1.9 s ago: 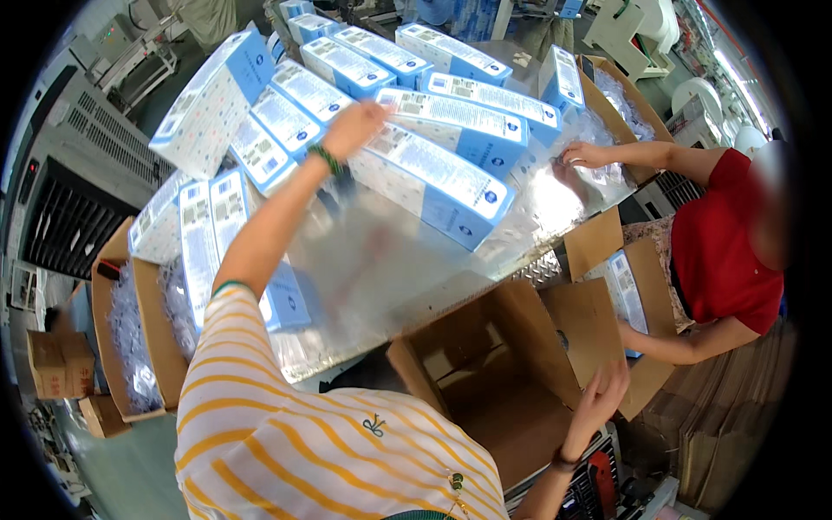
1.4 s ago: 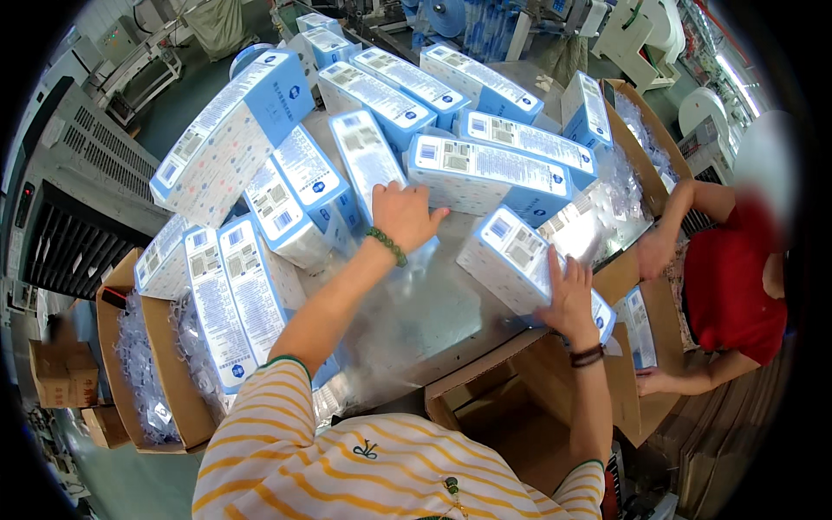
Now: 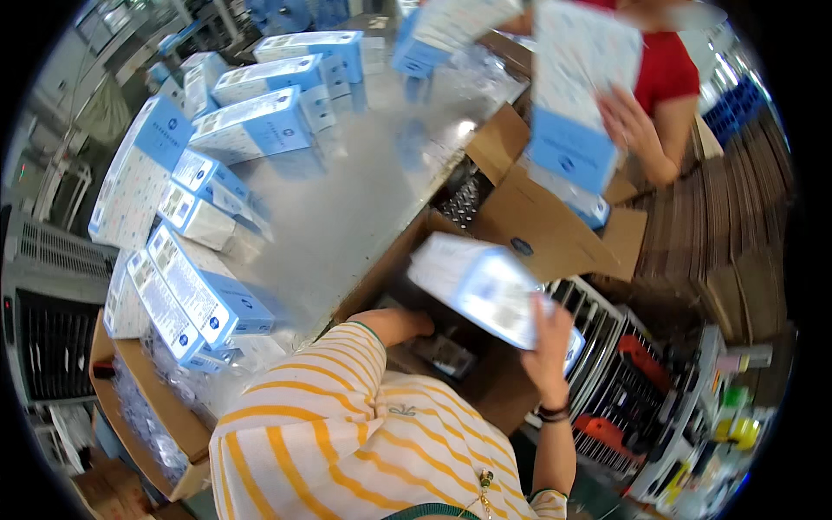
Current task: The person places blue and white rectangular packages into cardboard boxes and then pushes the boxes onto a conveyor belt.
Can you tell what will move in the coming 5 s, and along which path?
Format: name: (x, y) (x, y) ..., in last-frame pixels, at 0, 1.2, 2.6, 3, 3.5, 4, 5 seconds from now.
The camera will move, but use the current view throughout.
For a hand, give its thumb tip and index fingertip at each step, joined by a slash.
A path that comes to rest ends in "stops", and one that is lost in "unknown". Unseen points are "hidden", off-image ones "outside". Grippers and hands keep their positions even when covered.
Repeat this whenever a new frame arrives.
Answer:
blue and white package: (442, 351) (427, 319) hidden hidden hidden hidden hidden
blue and white package: (140, 172) (189, 117) (452, 319) (458, 315) (465, 310) (472, 305) (472, 305)
blue and white package: (254, 126) (401, 138) (448, 389) (430, 317) (433, 312) (416, 331) (416, 331)
left hand: (434, 352)/(456, 346) (140, 134)/(133, 107) (490, 349)/(486, 337) (133, 303)/(124, 303) (190, 357)/(182, 353) (122, 332)/(128, 337) (134, 306)/(131, 301)
right hand: (529, 340)/(534, 306) (412, 165)/(394, 111) (477, 352)/(482, 333) (425, 289)/(422, 281) (442, 285)/(437, 277) (485, 297)/(482, 289) (445, 247)/(453, 249)

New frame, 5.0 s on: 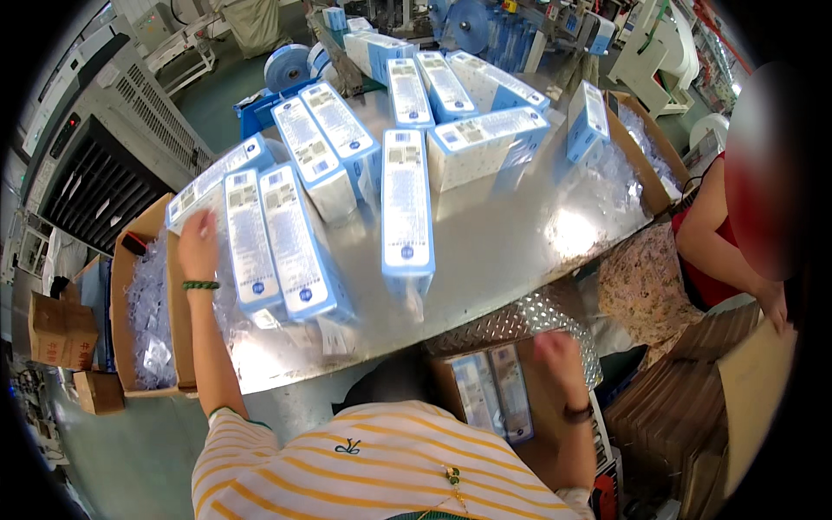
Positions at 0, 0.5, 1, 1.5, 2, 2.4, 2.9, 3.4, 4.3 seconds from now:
cardboard box: (507, 396) (507, 396) (507, 396) (507, 396) (507, 396) (517, 424) (501, 413) (533, 441) outside
blue and white package: (407, 208) (385, 241) (466, 222) (498, 410) (498, 412) (498, 412) hidden hidden hidden
blue and white package: (487, 146) (475, 148) (594, 250) (629, 517) (532, 397) (538, 404) hidden hidden hidden
left hand: (215, 224)/(213, 217) (405, 257)/(418, 215) (436, 228)/(430, 165) (484, 412)/(514, 433) (518, 391)/(513, 363) (527, 339)/(492, 348) (483, 394)/(508, 388) (507, 409)/(523, 389) (596, 493)/(605, 481)
right hand: (533, 339)/(536, 343) (441, 190)/(454, 171) (576, 338)/(642, 320) outside (527, 430)/(552, 423) (535, 495)/(549, 496) (523, 471)/(526, 476) (569, 468)/(571, 469) (599, 516)/outside

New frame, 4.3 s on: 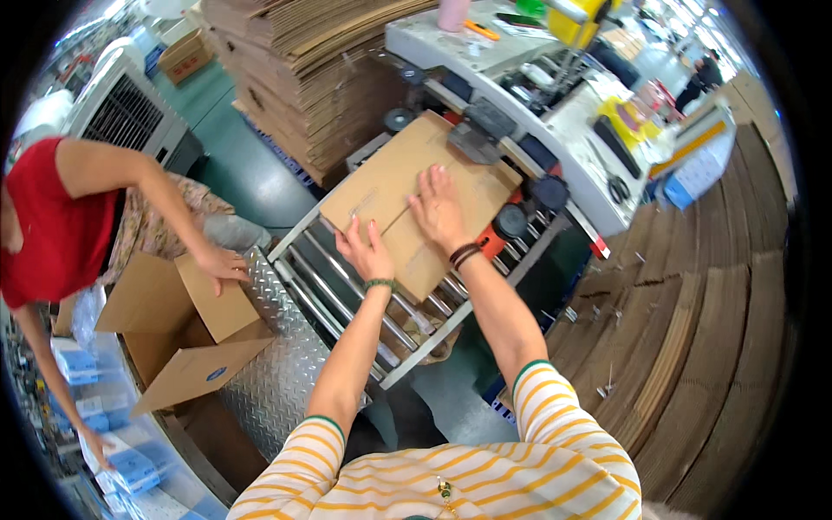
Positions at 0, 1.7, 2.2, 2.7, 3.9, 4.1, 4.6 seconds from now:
cardboard box: hidden hidden (207, 501) (194, 493) (236, 429) (223, 456) (221, 459)
left hand: (370, 228)/(349, 220) (236, 513)/(181, 482) (213, 478)/(177, 471) outside/(216, 505) (186, 463)/(191, 442) (197, 458)/(220, 440) (209, 475)/(203, 464)

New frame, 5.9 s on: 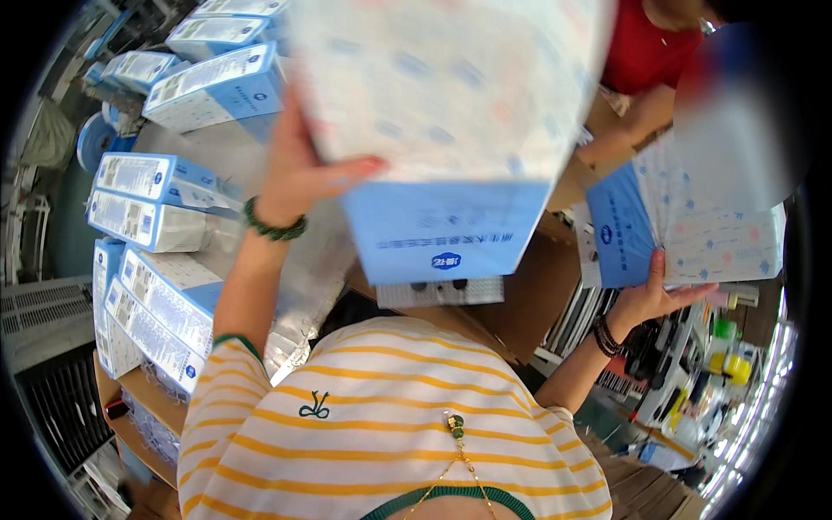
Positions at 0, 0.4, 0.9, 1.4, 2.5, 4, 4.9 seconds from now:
blue and white package: (449, 143) (444, 293) (431, 296) (431, 296) hidden hidden hidden
blue and white package: (682, 221) (543, 216) (458, 277) (458, 277) hidden hidden hidden
blue and white package: (214, 88) (214, 88) (219, 109) (352, 124) (650, 383) (450, 260) (444, 296)
blue and white package: (150, 177) (150, 177) (150, 177) (150, 182) (473, 289) hidden (461, 250)
left hand: (372, 164)/(331, 59) (428, 289)/(458, 285) (254, 106)/(250, 55) (157, 144)/(128, 157) (450, 295)/(511, 271) (170, 369)/(162, 380) (249, 89)/(227, 83)
right hand: (658, 248)/(712, 273) (531, 303)/(563, 266) (445, 251)/(441, 255) (380, 168)/(351, 100) (656, 395)/(662, 363) (467, 233)/(465, 226) (477, 262)/(477, 242)

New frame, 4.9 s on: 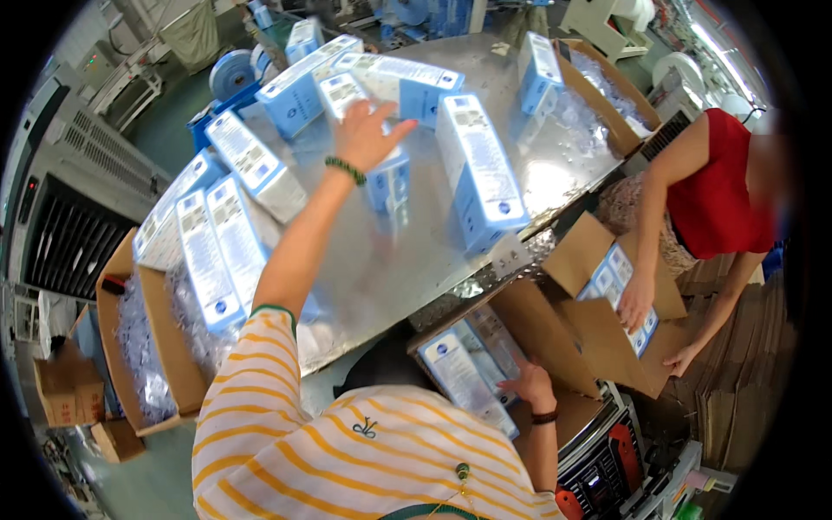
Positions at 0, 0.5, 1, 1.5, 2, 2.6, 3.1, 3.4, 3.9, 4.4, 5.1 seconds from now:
cardboard box: (501, 364) (501, 364) (501, 364) (501, 364) (501, 364) (505, 358) (491, 365) (546, 398) (616, 454) (621, 501) (621, 501)
blue and white package: (364, 136) (366, 233) (461, 165) (480, 377) (487, 366) hidden hidden hidden hidden hidden hidden
blue and white package: (478, 169) (490, 197) (662, 326) (559, 361) (518, 344) (528, 363) hidden hidden hidden hidden hidden
left hand: (411, 126)/(393, 110) (379, 251)/(369, 201) (456, 240)/(425, 171) (470, 381)/(505, 381) (509, 351)/(497, 328) (555, 364)/(567, 342) (457, 317)/(469, 298) (510, 366)/(519, 339) (595, 427)/(605, 406) (593, 460)/(605, 444) (517, 393)/(519, 389)
right hand: (509, 363)/(517, 347) (486, 219)/(501, 171) (607, 379)/(650, 385) (561, 418)/(594, 403) (526, 383)/(541, 371) (507, 387)/(544, 388) (541, 401)/(541, 401) (584, 414)/(588, 417) (617, 448)/(629, 449) (579, 513)/(590, 516) unknown

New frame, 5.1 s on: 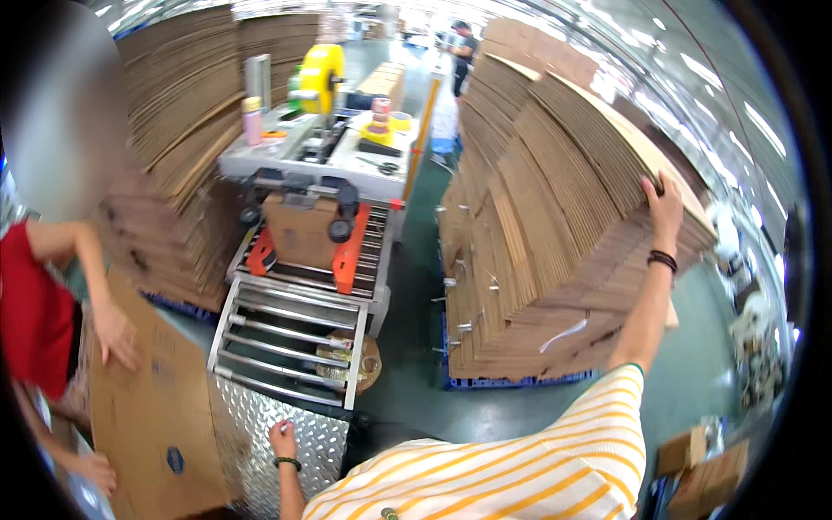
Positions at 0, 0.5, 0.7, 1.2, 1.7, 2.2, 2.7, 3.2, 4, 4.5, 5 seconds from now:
cardboard box: (637, 149) (652, 150) (678, 153) (265, 380) (227, 462) (262, 465) (262, 461) (258, 487) (262, 451) outside outside
left hand: (290, 423)/(286, 422) (284, 464)/(286, 468) (253, 401)/(239, 387) (224, 470)/(194, 460) (227, 487)/(190, 482) (330, 487)/(305, 498) (219, 449)/(197, 453) outside outside unknown
right hand: (645, 180)/(660, 172) (688, 177)/(683, 162) (694, 62)/(678, 26) outside (225, 340)/(238, 334) (294, 427)/(299, 410) (272, 387)/(261, 357) (326, 383)/(323, 391) (254, 349)/(235, 339) unknown

